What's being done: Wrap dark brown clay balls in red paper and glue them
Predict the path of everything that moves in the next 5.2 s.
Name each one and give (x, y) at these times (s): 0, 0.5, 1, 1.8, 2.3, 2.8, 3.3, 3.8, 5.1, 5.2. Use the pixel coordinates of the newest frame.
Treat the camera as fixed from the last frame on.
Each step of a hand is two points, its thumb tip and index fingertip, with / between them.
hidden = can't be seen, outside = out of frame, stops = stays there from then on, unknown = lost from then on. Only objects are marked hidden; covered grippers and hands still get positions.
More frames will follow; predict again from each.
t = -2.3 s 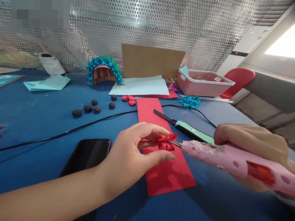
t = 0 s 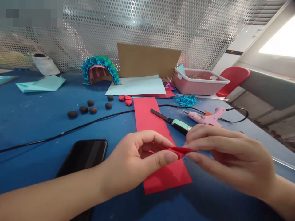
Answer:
red paper-wrapped clay ball: (177, 152) (176, 150) (173, 150) (170, 153) (166, 162) (171, 172) (172, 168) (170, 156) (168, 169) (165, 168)
left hand: (180, 156)/(173, 152) (179, 156)/(177, 151) (178, 153)/(173, 153) (180, 161)/(174, 149) (175, 168)/(175, 166) (177, 176)/(179, 176) (181, 173)/(182, 173) (181, 160)/(170, 140) (180, 157)/(174, 156) (180, 156)/(174, 154)
right hand: (189, 151)/(187, 153) (180, 156)/(181, 156) (182, 151)/(182, 151) (181, 156)/(178, 155) (184, 161)/(176, 165) (188, 166)/(180, 174) (189, 166)/(182, 167) (193, 161)/(179, 164) (223, 65)/(220, 67) (232, 45)/(228, 47)

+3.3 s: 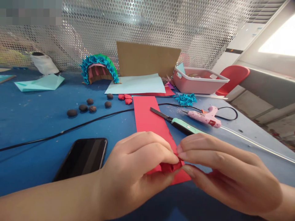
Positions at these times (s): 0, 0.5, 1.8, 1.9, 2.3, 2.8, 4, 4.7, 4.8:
red paper-wrapped clay ball: (171, 165) (169, 153) (167, 166) (165, 164) (137, 98) hidden (117, 105) stops
long red paper strip: (154, 129) (154, 129) (154, 129) (154, 129) (154, 129) (154, 129) (157, 130) (175, 178) (173, 176)
green and black utility knife: (186, 127) (186, 127) (186, 127) (186, 127) (186, 127) hidden (206, 124) stops
left hand: (180, 169)/(181, 169) (181, 156)/(170, 137) (180, 154)/(174, 153) (179, 152)/(173, 151) (134, 100)/(144, 90) (123, 103)/(131, 101) outside/(180, 164) (170, 207)/(156, 160) (160, 194)/(149, 142)
right hand: (188, 162)/(181, 163) (192, 158)/(179, 160) (223, 62)/(220, 64) (232, 42)/(228, 43) (215, 56)/(210, 61) unknown

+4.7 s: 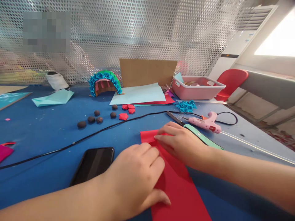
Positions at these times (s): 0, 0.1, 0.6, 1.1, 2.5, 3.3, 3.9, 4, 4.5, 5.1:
long red paper strip: (174, 178) (173, 177) (169, 170) (169, 171) (169, 167) (172, 173) (178, 186) (178, 184) (176, 184) (158, 187)
green and black utility knife: (197, 134) (197, 134) (197, 134) (197, 134) (178, 121) (220, 151) (202, 144) (199, 143) (190, 140) (194, 155)
left hand: (172, 203)/(160, 165) (164, 194)/(153, 150) (160, 181)/(153, 136) (159, 178)/(152, 137) (162, 184)/(153, 141) (160, 187)/(158, 136) (181, 173)/(163, 133) (184, 176)/(164, 136) (182, 168)/(163, 139) (159, 136)/(170, 141)
right hand: (160, 139)/(156, 143) (161, 142)/(156, 145) (162, 145)/(157, 146) (162, 148)/(155, 144) (175, 135)/(176, 138) (235, 161)/(216, 150) (212, 150)/(196, 143) (208, 149)/(192, 141) (197, 144)/(183, 138) (206, 160)/(186, 151)

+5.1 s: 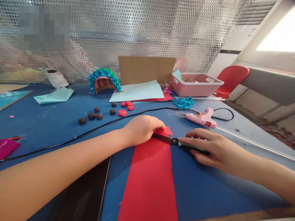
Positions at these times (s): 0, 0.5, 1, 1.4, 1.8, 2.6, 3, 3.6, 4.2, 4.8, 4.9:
long red paper strip: (151, 172) (145, 189) (152, 174) (155, 173) (152, 173) (147, 167) (160, 161) (163, 164) stops
green and black utility knife: (184, 144) (188, 147) (181, 140) (179, 137) (167, 133) (181, 125) (184, 126) (219, 137) stops
small red paper piece: hidden hidden hidden hidden hidden (162, 135) (156, 117) (177, 124) (171, 139) (171, 130) (171, 127)
dark brown clay ball: (97, 110) (97, 110) (97, 110) (97, 110) (97, 110) (97, 110) (97, 110) (97, 110) (98, 109) (167, 141) (168, 140)
left hand: (154, 129)/(164, 133) (171, 175)/(167, 142) (178, 193)/(166, 142) (180, 193)/(167, 142) (177, 193)/(166, 141) (156, 137)/(153, 131) (151, 119)/(152, 114) (166, 123)/(169, 121) (100, 109)/(100, 109) (176, 146)/(172, 138) (176, 145)/(173, 139)
right hand: (195, 149)/(179, 142) (201, 153)/(184, 148) (189, 143)/(177, 139) (185, 140)/(175, 135) (172, 134)/(164, 131) (181, 127)/(178, 122) (180, 127)/(178, 122) (178, 128)/(175, 119) (175, 131)/(173, 122) (170, 130)/(168, 124) (173, 130)/(172, 120)

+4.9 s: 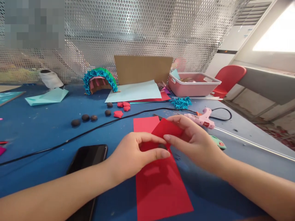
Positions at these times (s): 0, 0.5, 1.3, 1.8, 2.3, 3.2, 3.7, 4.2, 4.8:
small red paper piece: (165, 131) (155, 147) (161, 151) (158, 157) (154, 147) (152, 149) (156, 147) (159, 147) (159, 141)
dark brown clay ball: (162, 147) (162, 146) (162, 140) (161, 149) (153, 141) (155, 147) (157, 150) (157, 148) (157, 146)
left hand: (170, 152)/(167, 145) (156, 132)/(164, 138) (160, 147)/(163, 136) (164, 145)/(163, 140) (163, 142)/(155, 126) (159, 139)/(159, 132) (167, 157)/(164, 144) (161, 146)/(158, 151) (160, 142)/(155, 134)
right hand: (167, 135)/(166, 124) (164, 150)/(159, 145) (159, 144)/(159, 136) (168, 151)/(154, 142) (162, 135)/(161, 129) (169, 143)/(166, 135) (166, 155)/(168, 158) (162, 152)/(159, 134) (166, 152)/(159, 150)

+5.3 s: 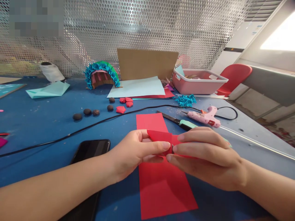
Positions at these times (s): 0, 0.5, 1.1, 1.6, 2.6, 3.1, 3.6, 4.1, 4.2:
small red paper piece: (164, 140) (172, 147) (166, 144) (166, 149) (171, 144) (167, 152) (165, 155) (168, 149) (168, 141)
left hand: (175, 145)/(171, 144) (176, 158)/(167, 149) (175, 153)/(163, 152) (173, 159)/(165, 157) (173, 149)/(175, 152) (169, 155)/(173, 153) (170, 148)/(166, 148) (170, 146)/(166, 149) (168, 143)/(164, 143)
right hand: (177, 157)/(174, 163) (170, 152)/(173, 124) (177, 159)/(173, 165) (170, 157)/(169, 151) (181, 157)/(170, 163) (167, 153)/(167, 152) (171, 154)/(163, 150) (172, 152)/(169, 155) (173, 147)/(179, 145)

